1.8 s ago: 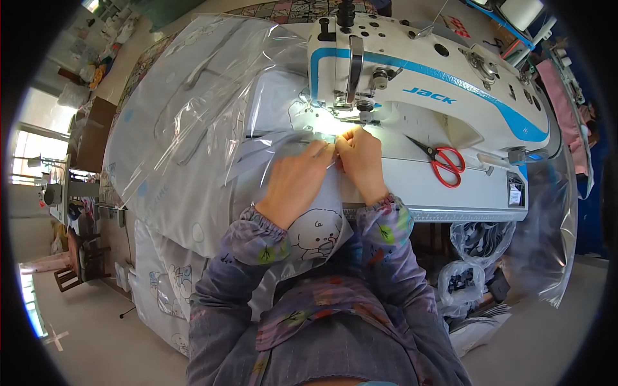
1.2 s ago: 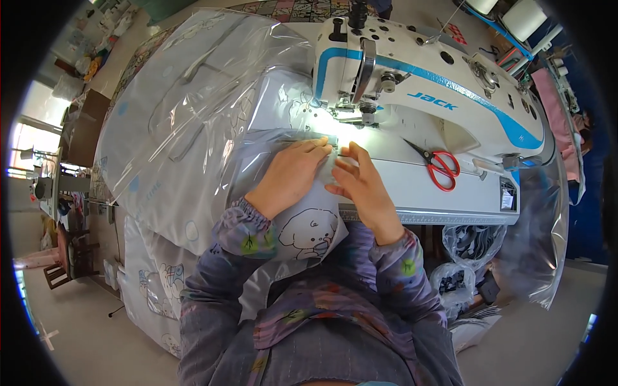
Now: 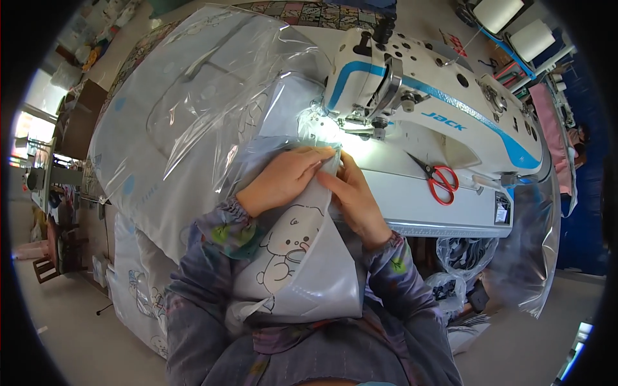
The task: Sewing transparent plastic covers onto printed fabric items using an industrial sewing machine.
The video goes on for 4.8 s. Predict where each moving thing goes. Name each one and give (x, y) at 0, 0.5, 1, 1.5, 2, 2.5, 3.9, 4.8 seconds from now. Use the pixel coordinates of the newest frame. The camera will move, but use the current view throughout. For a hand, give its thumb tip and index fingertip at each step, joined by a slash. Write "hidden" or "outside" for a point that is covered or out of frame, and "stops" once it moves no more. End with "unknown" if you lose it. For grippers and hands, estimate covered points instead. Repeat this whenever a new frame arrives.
gray cartoon-printed fabric cover: (232, 174) (235, 174) (237, 165) (235, 166) (235, 204) (234, 232) (250, 190) (257, 183)
transparent plastic sheet: (198, 116) (201, 119) (205, 106) (203, 106) (204, 144) (204, 145) (207, 98) (201, 88)
left hand: (316, 164)/(333, 152) (321, 170)/(338, 150) (327, 154)/(335, 144) (328, 158)/(336, 148) (258, 258)/(256, 255) (214, 246)/(209, 234) (317, 188)/(332, 172) (220, 211)/(197, 192)
right hand: (324, 176)/(323, 153) (332, 180)/(335, 146) (353, 152)/(358, 134) (382, 130)/(382, 131) (312, 315)/(302, 305) (269, 336)/(260, 326) (358, 211)/(344, 191) (360, 168)/(344, 145)

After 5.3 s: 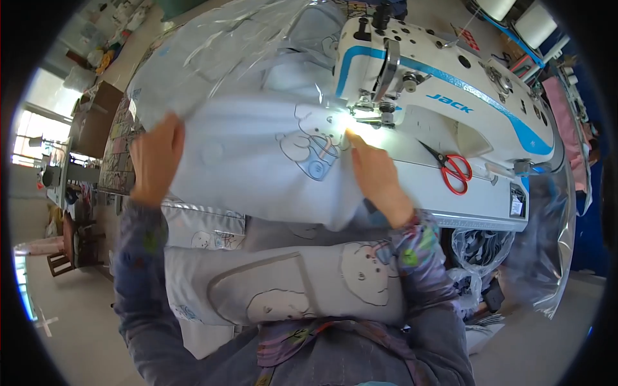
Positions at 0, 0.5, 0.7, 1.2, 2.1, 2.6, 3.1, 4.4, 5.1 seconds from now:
gray cartoon-printed fabric cover: (256, 164) (247, 131) (247, 131) (253, 137) (258, 142) (264, 143) (253, 145) (259, 145) (258, 156)
transparent plastic sheet: (217, 63) (248, 35) (239, 42) (236, 50) (237, 56) (236, 69) (224, 87) (239, 67) (245, 89)
left hand: (188, 126)/(182, 128) (319, 117)/(331, 104) (322, 136)/(334, 126) (330, 136)/(336, 130) (339, 136)/(340, 133) (335, 144)/(338, 136) (343, 145)/(347, 138) (247, 207)/(251, 185) (308, 187)/(321, 176)
right hand: (353, 150)/(349, 132) (345, 153)/(345, 130) (356, 158)/(348, 134) (357, 156)/(347, 130) (344, 156)/(344, 150) (331, 180)/(335, 152) (342, 165)/(349, 136) (252, 218)/(246, 207) (347, 245)/(337, 229)

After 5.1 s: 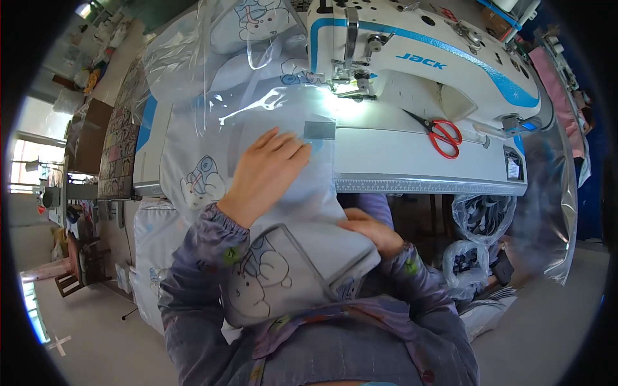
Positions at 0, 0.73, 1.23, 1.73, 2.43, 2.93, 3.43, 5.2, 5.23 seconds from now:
gray cartoon-printed fabric cover: (246, 140) (256, 155) (254, 143) (249, 146) (275, 153) (274, 153) (262, 137) (259, 139) (269, 141)
transparent plastic sheet: (227, 77) (223, 81) (219, 63) (224, 58) (224, 50) (228, 44) (237, 56) (228, 33) (229, 36)
left hand: (296, 164)/(308, 151) (329, 160)/(328, 145) (331, 136)/(327, 129) (302, 133)/(298, 115) (183, 127)/(169, 138) (294, 98)/(296, 68) (320, 135)/(323, 126) (228, 70)/(221, 57) (255, 79)/(255, 62)
right hand: (343, 219)/(332, 207) (361, 212)/(344, 176) (359, 173)/(341, 146) (377, 160)/(359, 142) (427, 195)/(435, 176) (339, 131)/(338, 112) (343, 150)/(338, 135) (331, 125)/(329, 105) (331, 125)/(329, 105)

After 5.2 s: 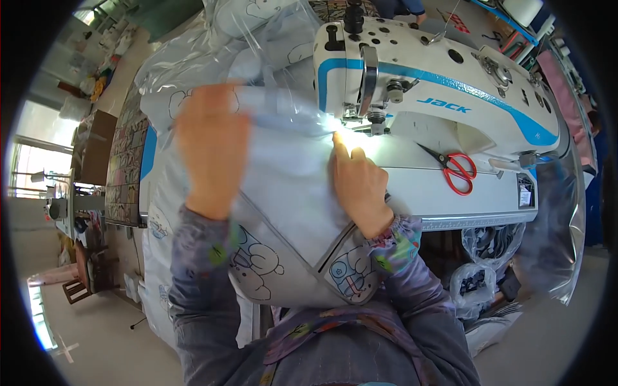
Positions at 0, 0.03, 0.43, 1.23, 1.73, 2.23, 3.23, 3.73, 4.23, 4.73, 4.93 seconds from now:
gray cartoon-printed fabric cover: (266, 174) (276, 176) (249, 160) (258, 167) (268, 164) (248, 160) (224, 184) (243, 177) (235, 150) (230, 153) (228, 167)
transparent plastic sheet: (227, 58) (228, 61) (239, 68) (244, 72) (259, 71) (246, 65) (204, 102) (228, 86) (226, 61) (195, 78) (194, 148)
left hand: (229, 104)/(220, 90) (258, 115)/(257, 96) (319, 150)/(329, 140) (337, 155)/(337, 149) (344, 161)/(344, 156) (315, 137)/(322, 127) (192, 224)/(211, 231) (132, 175)/(150, 181) (171, 114)/(169, 119) (222, 144)/(229, 128) (277, 259)/(284, 240)
right hand: (340, 158)/(339, 136) (341, 159)/(339, 137) (345, 160)/(341, 142) (343, 235)/(336, 198) (317, 222)/(315, 192) (293, 203)/(297, 167) (338, 221)/(329, 202) (353, 252)/(348, 240) (373, 264)/(363, 241) (249, 174)/(257, 133) (257, 181)/(262, 146)

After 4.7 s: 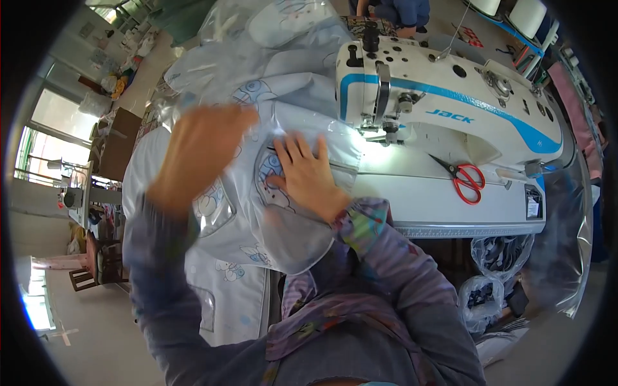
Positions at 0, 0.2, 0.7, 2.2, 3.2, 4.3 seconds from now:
gray cartoon-printed fabric cover: (256, 154) (253, 168) (260, 169) (314, 182) (315, 204) (247, 186)
transparent plastic sheet: (232, 82) (227, 145) (229, 149) (293, 189) (295, 201) (232, 170)
light gray fabric strap: hidden hidden hidden hidden (490, 268) (306, 173)
left hand: (250, 144)/(257, 131) (293, 256)/(301, 239) (331, 195)/(331, 183) (350, 186)/(354, 170) (438, 211)/(435, 222) (362, 159)/(359, 156)
right hand: (270, 177)/(280, 139) (278, 184)/(284, 152) (318, 257)/(319, 227) (446, 308)/(439, 317) (466, 246)/(460, 253) (298, 186)/(298, 181)

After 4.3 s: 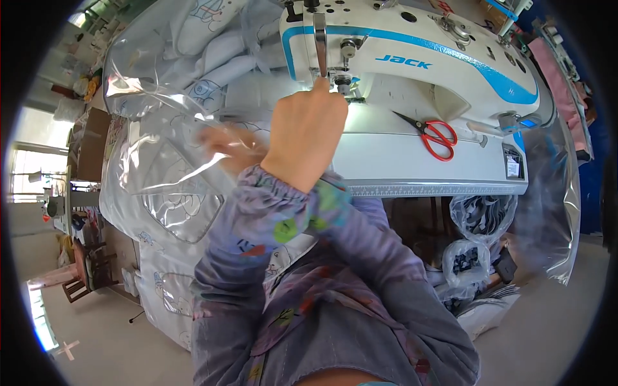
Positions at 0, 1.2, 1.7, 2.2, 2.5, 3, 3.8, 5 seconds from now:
gray cartoon-printed fabric cover: (203, 145) (211, 136) (210, 143) (212, 148) (211, 145) (212, 143) (204, 175) (208, 160)
transparent plastic sheet: (183, 125) (191, 121) (192, 126) (190, 132) (188, 130) (193, 129) (191, 170) (192, 145)
light gray fabric strap: (256, 125) (227, 102) (227, 102) (227, 102) (227, 102) (227, 102) (227, 102) hidden
left hand: (319, 115)/(316, 112) (326, 157)/(324, 136) (314, 145)/(320, 127) (320, 141)/(322, 122) (318, 137)/(322, 121) (320, 128)/(321, 120) (309, 208)/(311, 196) (319, 147)/(320, 138)
right hand: (264, 153)/(264, 148) (343, 113)/(341, 110) (345, 123)/(332, 115) (339, 125)/(330, 115) (340, 120)/(337, 111) (361, 89)/(362, 82) (300, 228)/(295, 205) (311, 227)/(313, 191)

